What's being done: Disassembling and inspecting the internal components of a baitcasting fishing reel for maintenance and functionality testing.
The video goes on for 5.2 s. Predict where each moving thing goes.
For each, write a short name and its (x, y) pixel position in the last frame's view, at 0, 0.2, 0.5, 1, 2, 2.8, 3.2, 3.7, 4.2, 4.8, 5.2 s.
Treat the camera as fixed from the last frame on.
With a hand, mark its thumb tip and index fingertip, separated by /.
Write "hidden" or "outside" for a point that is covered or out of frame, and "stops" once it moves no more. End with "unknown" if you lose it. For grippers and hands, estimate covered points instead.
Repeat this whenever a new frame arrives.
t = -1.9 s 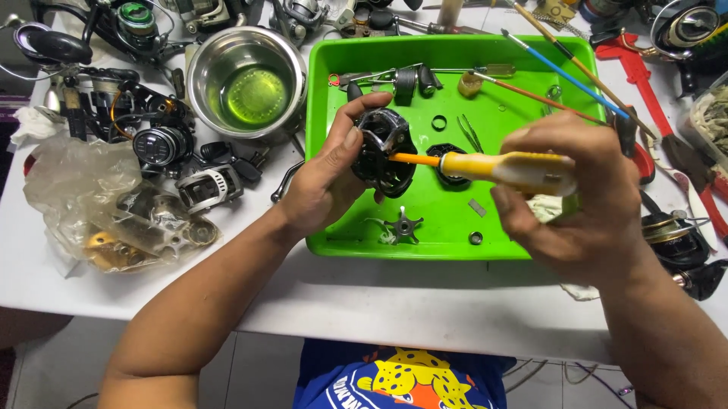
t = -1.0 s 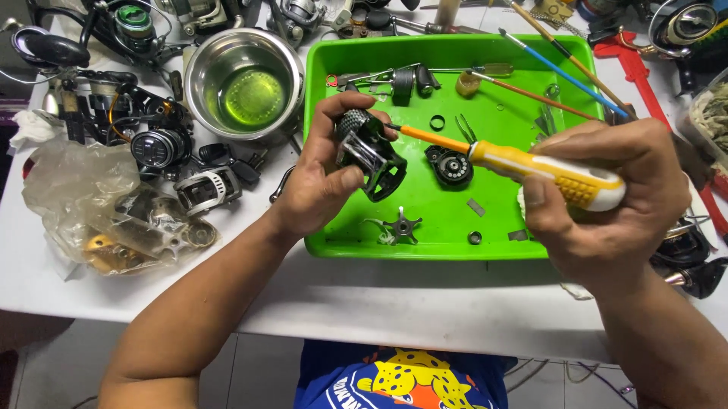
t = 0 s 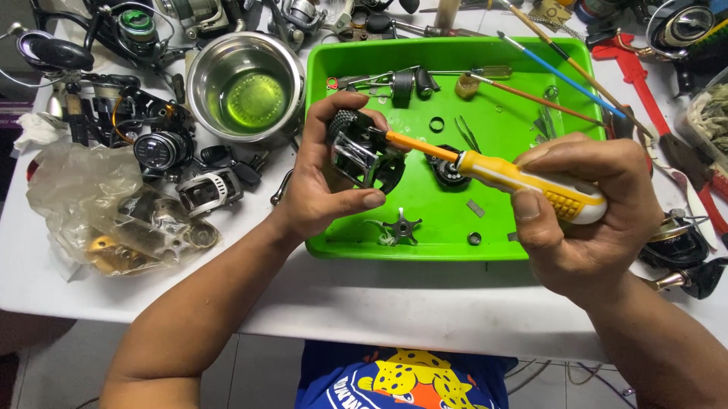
yellow and white screwdriver with orange shaft: (487, 170) (480, 171) (476, 170) (471, 170) (476, 146) (472, 116) (469, 129) (460, 133) (469, 124) stops
left hand: (378, 197)/(360, 103) (385, 202)/(362, 109) (389, 207)/(364, 114) (387, 204)/(365, 112) (390, 180)/(368, 107) (398, 181)/(369, 100) (389, 176)/(359, 104) stops
right hand: (526, 188)/(550, 163) (518, 190)/(537, 165) (517, 188)/(535, 164) (501, 191)/(525, 166) (490, 163)/(485, 145) (547, 92)/(505, 94) (501, 125)/(496, 99) (531, 115)/(490, 104) (495, 136)/(498, 95) (526, 114)/(487, 98) (492, 144)/(504, 82)

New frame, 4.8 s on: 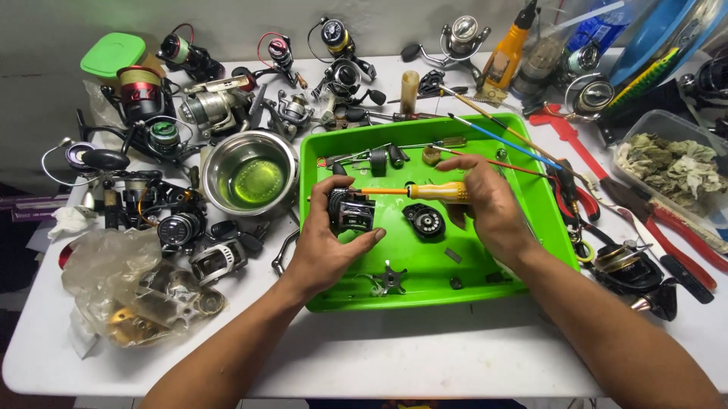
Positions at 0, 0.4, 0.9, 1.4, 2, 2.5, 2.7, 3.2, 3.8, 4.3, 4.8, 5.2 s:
black baitcasting reel body: (351, 212) (350, 211) (352, 211) (350, 210) (350, 214) (326, 199) (317, 201) (351, 244) (375, 228) (344, 222) (353, 230) (350, 237)
yellow and white screwdriver with orange shaft: (420, 191) (419, 191) (419, 193) (418, 193) (428, 185) (409, 206) (387, 242) (377, 252) (377, 252) (377, 252) (393, 254) (405, 217)
left hand: (374, 236)/(342, 180) (371, 233)/(339, 179) (374, 234)/(342, 178) (374, 234)/(342, 178) (378, 244)/(341, 178) (313, 209)/(318, 153) (294, 197)/(315, 167) (331, 223)/(371, 207) (352, 227)/(370, 195) (351, 225)/(348, 192) (343, 228)/(344, 191) (347, 251)/(348, 204)
right hand: (472, 176)/(444, 165) (451, 200)/(455, 153) (468, 177)/(449, 162) (468, 170)/(442, 169) (475, 182)/(458, 167) (432, 210)/(433, 190) (414, 250)/(398, 231) (407, 237)/(406, 233) (393, 249)/(407, 214) (397, 252)/(401, 226) (408, 269)/(411, 248) (441, 227)/(437, 213)

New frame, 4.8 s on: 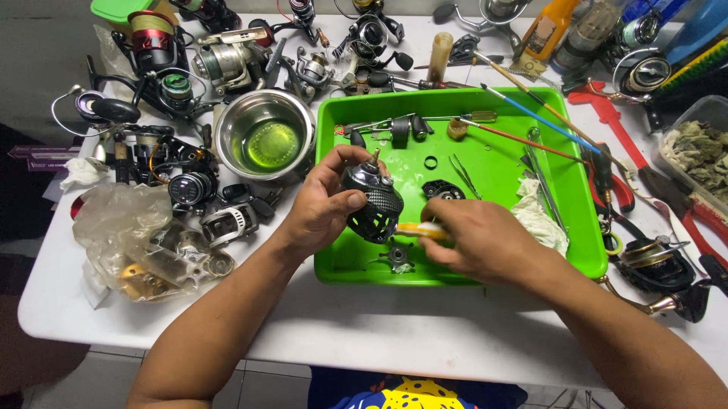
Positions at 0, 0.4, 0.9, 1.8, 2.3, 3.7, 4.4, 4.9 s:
black baitcasting reel body: (372, 201) (370, 207) (382, 229) (380, 240) (375, 236) (350, 191) (359, 208) (359, 228)
yellow and white screwdriver with orange shaft: (416, 229) (437, 190) (459, 173) (425, 195) (418, 205) (431, 179) (446, 164) (425, 203)
left hand: (362, 197)/(365, 159) (366, 222)/(370, 172) (383, 249)/(377, 207) (386, 279)/(357, 147) (377, 271)/(361, 144) (332, 155)/(348, 157) (376, 232)/(332, 136) (389, 269)/(319, 185)
right hand: (425, 246)/(429, 225) (466, 205)/(463, 190) (484, 184)/(480, 176) (462, 197)/(455, 185) (453, 211)/(442, 200) (486, 178)/(470, 171) (487, 171)/(476, 160) (469, 205)/(453, 190)

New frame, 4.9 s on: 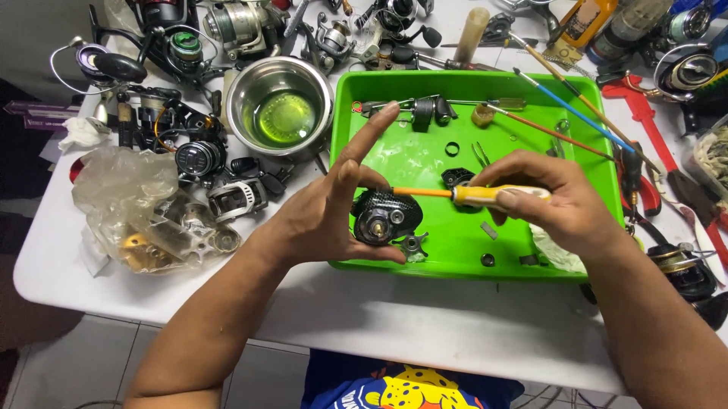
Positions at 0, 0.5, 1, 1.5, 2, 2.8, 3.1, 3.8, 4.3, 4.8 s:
black baitcasting reel body: (386, 217) (386, 228) (388, 232) (385, 222) (371, 233) stops
yellow and white screwdriver with orange shaft: (466, 195) (461, 203) (461, 207) (479, 191) (501, 217) (464, 222) (462, 222) (458, 224) (459, 222) (461, 217)
left hand: (409, 260)/(353, 168) (404, 270)/(343, 138) (405, 271)/(357, 145) (401, 262)/(359, 132) (374, 196)/(406, 180) (387, 191)/(419, 189) (410, 198)/(422, 195) (411, 188)/(415, 198) (406, 180)/(418, 190) (406, 176)/(416, 185)
right hand: (496, 198)/(478, 182) (492, 203)/(472, 191) (495, 204)/(473, 194) (515, 195)/(505, 166) (532, 215)/(539, 188) (485, 221)/(487, 206) (485, 205)/(484, 207) (486, 214)/(487, 213) (490, 224)/(487, 189) (508, 187)/(476, 195)

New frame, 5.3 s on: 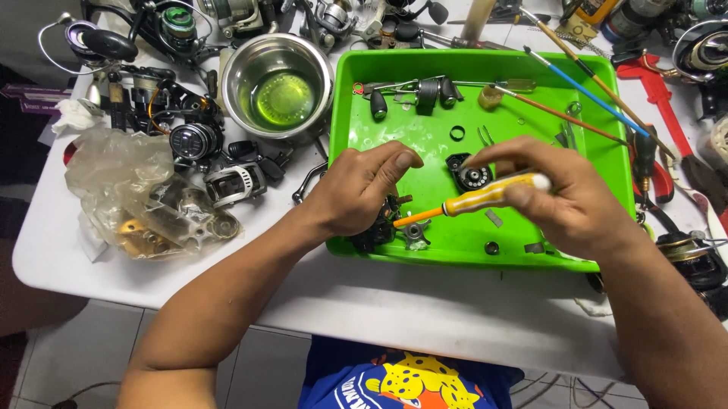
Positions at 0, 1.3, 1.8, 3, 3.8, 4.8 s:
black baitcasting reel body: (375, 224) (376, 218) (376, 218) (367, 213) (365, 213) (369, 219)
yellow and white screwdriver with orange shaft: (466, 202) (470, 199) (472, 199) (481, 194) (482, 210) (472, 215)
left hand: (408, 159)/(421, 167) (400, 148)/(417, 161) (392, 144)/(419, 158) (369, 132)/(399, 194) (369, 131)/(392, 202) (384, 149)/(395, 206)
right hand: (504, 190)/(474, 163) (507, 174)/(485, 159) (533, 182)/(488, 170) (510, 181)/(515, 163) (516, 224)/(513, 202) (489, 222)/(490, 202)

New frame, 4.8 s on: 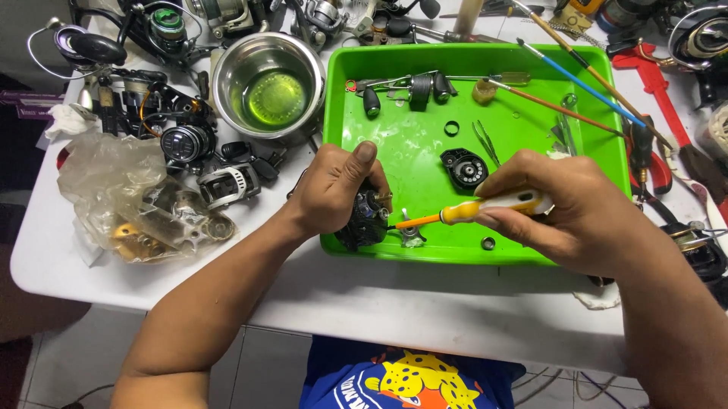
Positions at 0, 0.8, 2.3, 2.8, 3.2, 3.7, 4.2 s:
black baitcasting reel body: (363, 218) (364, 215) (370, 205) stops
yellow and white screwdriver with orange shaft: (466, 211) (467, 204) (471, 187) stops
left hand: (374, 148)/(389, 204) (367, 140)/(389, 200) (361, 137)/(390, 183) (356, 140)/(388, 181) stops
right hand: (484, 219)/(484, 198) (507, 209)/(496, 162) (510, 201)/(494, 146) (509, 166)/(487, 140) (513, 197)/(489, 137) (509, 184)/(494, 136) (504, 160)/(492, 160)

